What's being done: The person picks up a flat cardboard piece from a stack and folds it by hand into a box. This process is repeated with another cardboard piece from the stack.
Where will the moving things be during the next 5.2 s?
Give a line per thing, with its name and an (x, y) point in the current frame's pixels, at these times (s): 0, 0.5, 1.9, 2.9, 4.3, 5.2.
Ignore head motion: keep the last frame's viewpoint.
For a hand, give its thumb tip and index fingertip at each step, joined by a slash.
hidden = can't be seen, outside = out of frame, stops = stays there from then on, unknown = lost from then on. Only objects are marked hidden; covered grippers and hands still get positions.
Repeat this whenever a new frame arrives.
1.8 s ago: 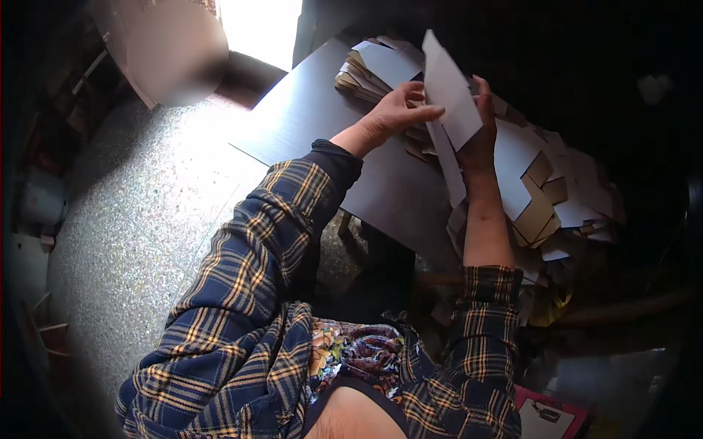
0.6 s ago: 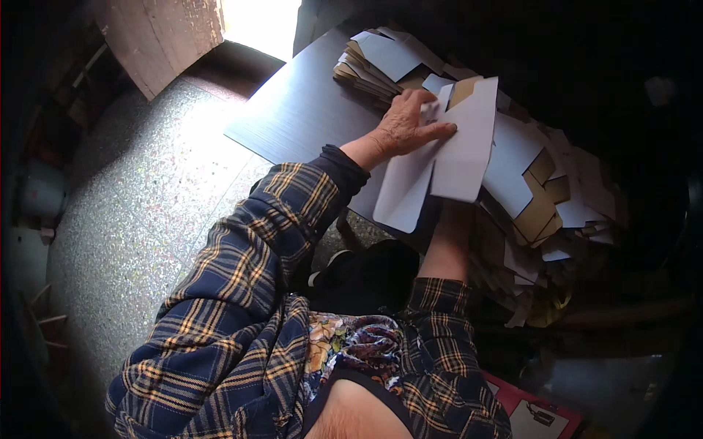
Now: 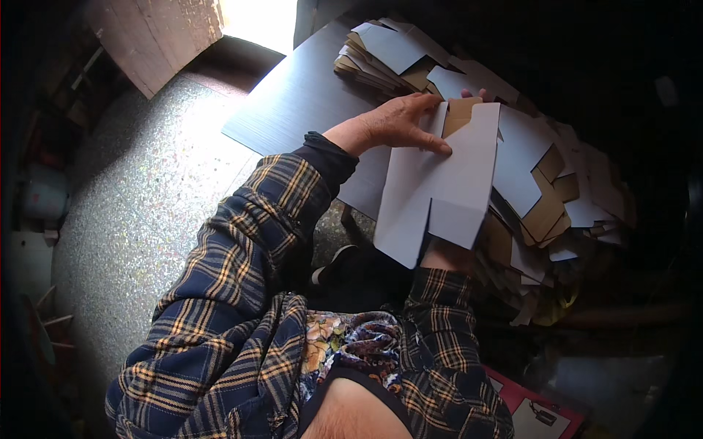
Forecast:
white and brown cardboard box blank: (439, 176) (433, 197) (441, 199) (424, 133) (380, 135) (399, 153)
left hand: (447, 155)/(438, 98) (447, 163)/(441, 118) (426, 137)/(415, 131) (380, 83)/(378, 88) (351, 108)/(362, 100) (379, 129)/(406, 102)
right hand: (490, 126)/(481, 94) (494, 160)/(480, 129) (448, 162)/(434, 143) (450, 184)/(451, 170) (401, 149)/(439, 120) (458, 147)/(452, 140)

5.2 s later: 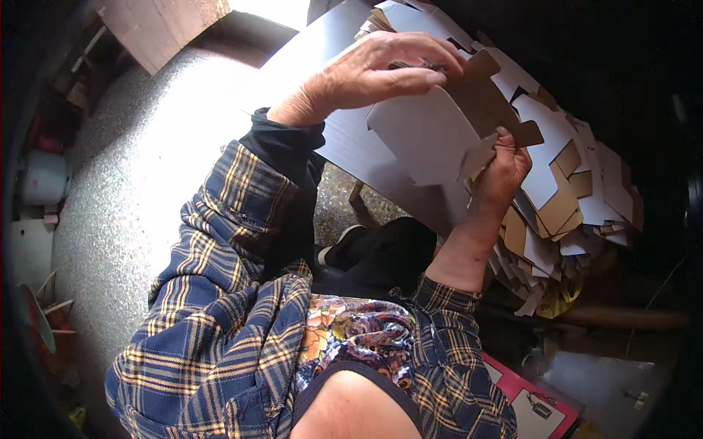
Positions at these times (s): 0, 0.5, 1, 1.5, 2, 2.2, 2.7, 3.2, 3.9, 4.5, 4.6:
white and brown cardboard box blank: (445, 123) (438, 121) (433, 124) (430, 142) (428, 131) (430, 135) (426, 134) (438, 143) (422, 141) (417, 135) (414, 134)
left hand: (438, 88)/(460, 67) (433, 53)/(440, 82) (414, 23)/(444, 60) (433, 43)/(449, 79) (429, 39)/(448, 70) (435, 46)/(451, 76) (426, 40)/(448, 70) (455, 98)/(488, 70) (435, 120)/(435, 86) (421, 105)/(437, 97) (417, 105)/(438, 95)
right hand: (502, 124)/(494, 116) (481, 130)/(490, 95) (493, 147)/(473, 105) (477, 187)/(445, 114) (499, 178)/(456, 131) (467, 156)/(455, 141) (462, 145)/(506, 111) (492, 149)/(479, 123) (476, 150)/(476, 126) (445, 197)/(437, 129) (429, 200)/(434, 129)

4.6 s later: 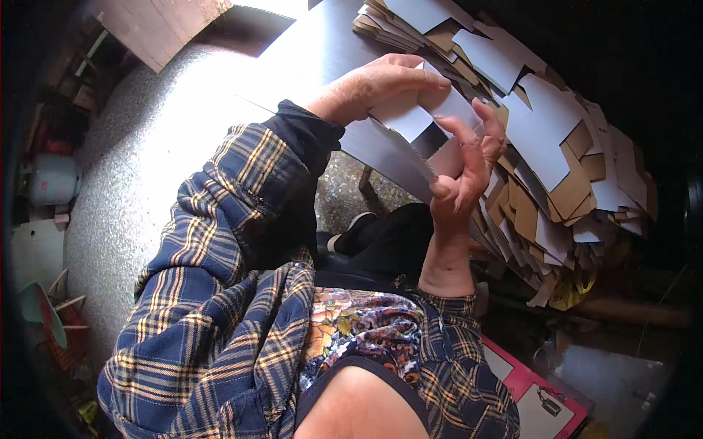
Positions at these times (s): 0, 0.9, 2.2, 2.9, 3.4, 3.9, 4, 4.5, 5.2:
white and brown cardboard box blank: (424, 123) (433, 119) (440, 120) (433, 109) (432, 110) (434, 117) (434, 119) (439, 116) (445, 100)
left hand: (426, 93)/(447, 83) (442, 82)/(433, 88) (453, 86)/(437, 88) (448, 77)/(431, 81) (453, 79)/(435, 84) (453, 81)/(434, 85) (453, 85)/(429, 84) (452, 80)/(428, 77) (451, 67)/(437, 41)
right hand: (440, 190)/(444, 117) (462, 141)/(465, 126) (462, 128)/(473, 130) (425, 129)/(453, 124) (444, 119)/(459, 127) (454, 114)/(484, 94) (450, 112)/(478, 93) (442, 151)/(472, 96) (521, 137)/(492, 108)

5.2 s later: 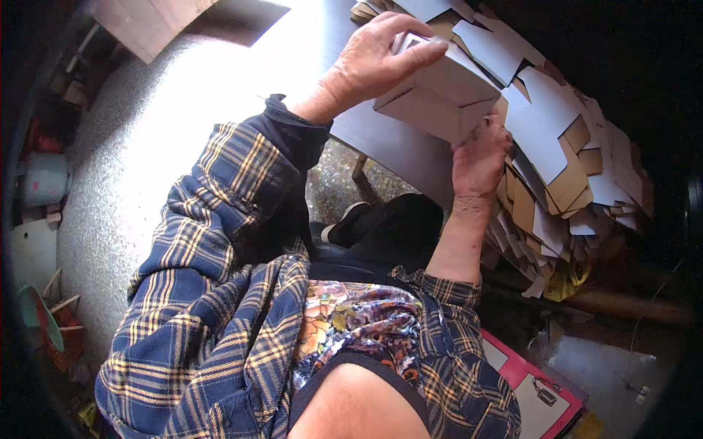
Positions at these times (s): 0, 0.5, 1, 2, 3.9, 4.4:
white and brown cardboard box blank: (437, 92) (458, 95) (429, 114) (465, 92) (400, 91) (400, 91)
left hand: (445, 57)/(431, 30) (445, 146)/(486, 106) (429, 51)/(424, 25) (418, 89)/(434, 45) outside outside
right hand: (516, 129)/(487, 98) (523, 121)/(494, 79) (482, 144)/(472, 126) (454, 117)/(481, 93) (207, 175)/(206, 106) (247, 199)/(206, 124)

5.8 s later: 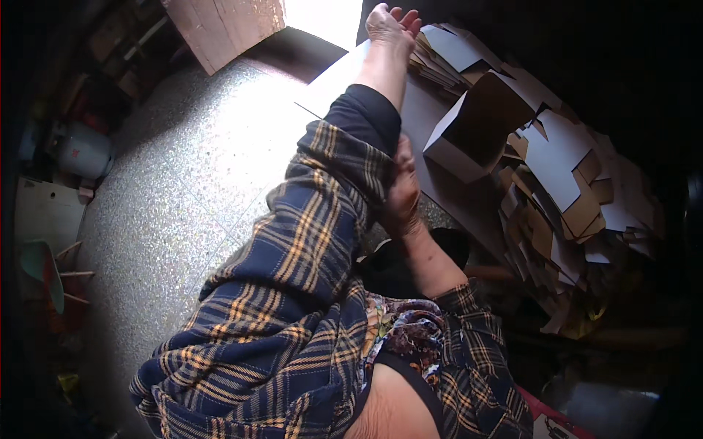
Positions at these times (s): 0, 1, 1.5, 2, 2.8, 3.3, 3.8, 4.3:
white and brown cardboard box blank: (475, 130) (475, 130) (479, 140) (482, 135) (465, 139) (453, 125) (481, 129) (481, 123)
left hand: (382, 9)/(394, 10) (431, 96)/(436, 82) (483, 126)/(470, 95) (463, 105)/(474, 88) (464, 113)/(465, 106) (458, 92)/(461, 87) (459, 63)/(470, 75) (478, 121)/(477, 76)
right hand: (403, 145)/(376, 129) (346, 231)/(325, 156) (486, 149)/(528, 134) (484, 159)/(511, 139) (479, 153)/(502, 135) (470, 158)/(504, 120) (524, 153)/(502, 132) (521, 146)/(499, 124)

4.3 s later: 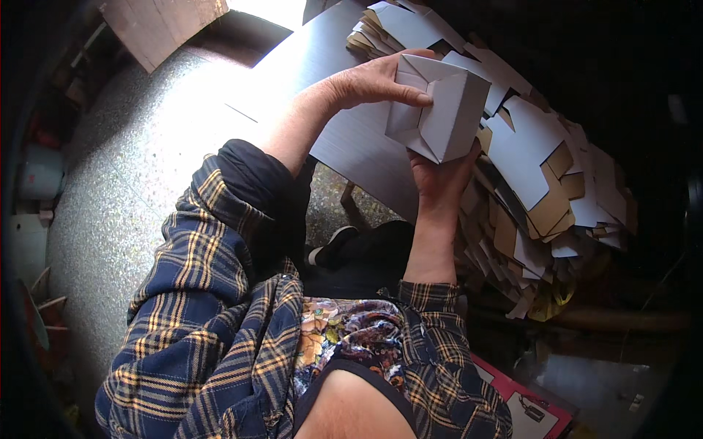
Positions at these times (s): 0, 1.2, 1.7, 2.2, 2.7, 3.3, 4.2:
white and brown cardboard box blank: (435, 108) (398, 114) (357, 48) hidden hidden hidden hidden
white and brown cardboard box blank: (525, 160) (525, 160) (525, 160) (525, 160) (531, 162) (524, 140) (439, 95)
left hand: (432, 109)/(432, 56) (407, 106)/(416, 68) (357, 48)/(336, 0) (170, 274)/(165, 270) (185, 220)/(181, 215) (435, 78)/(439, 60) (401, 73)/(407, 67)
right hand: (480, 130)/(455, 107) (448, 149)/(449, 122) (391, 139)/(396, 125) (412, 138)/(419, 123) (486, 153)/(477, 146) (484, 167)/(474, 158) (467, 131)/(464, 121)

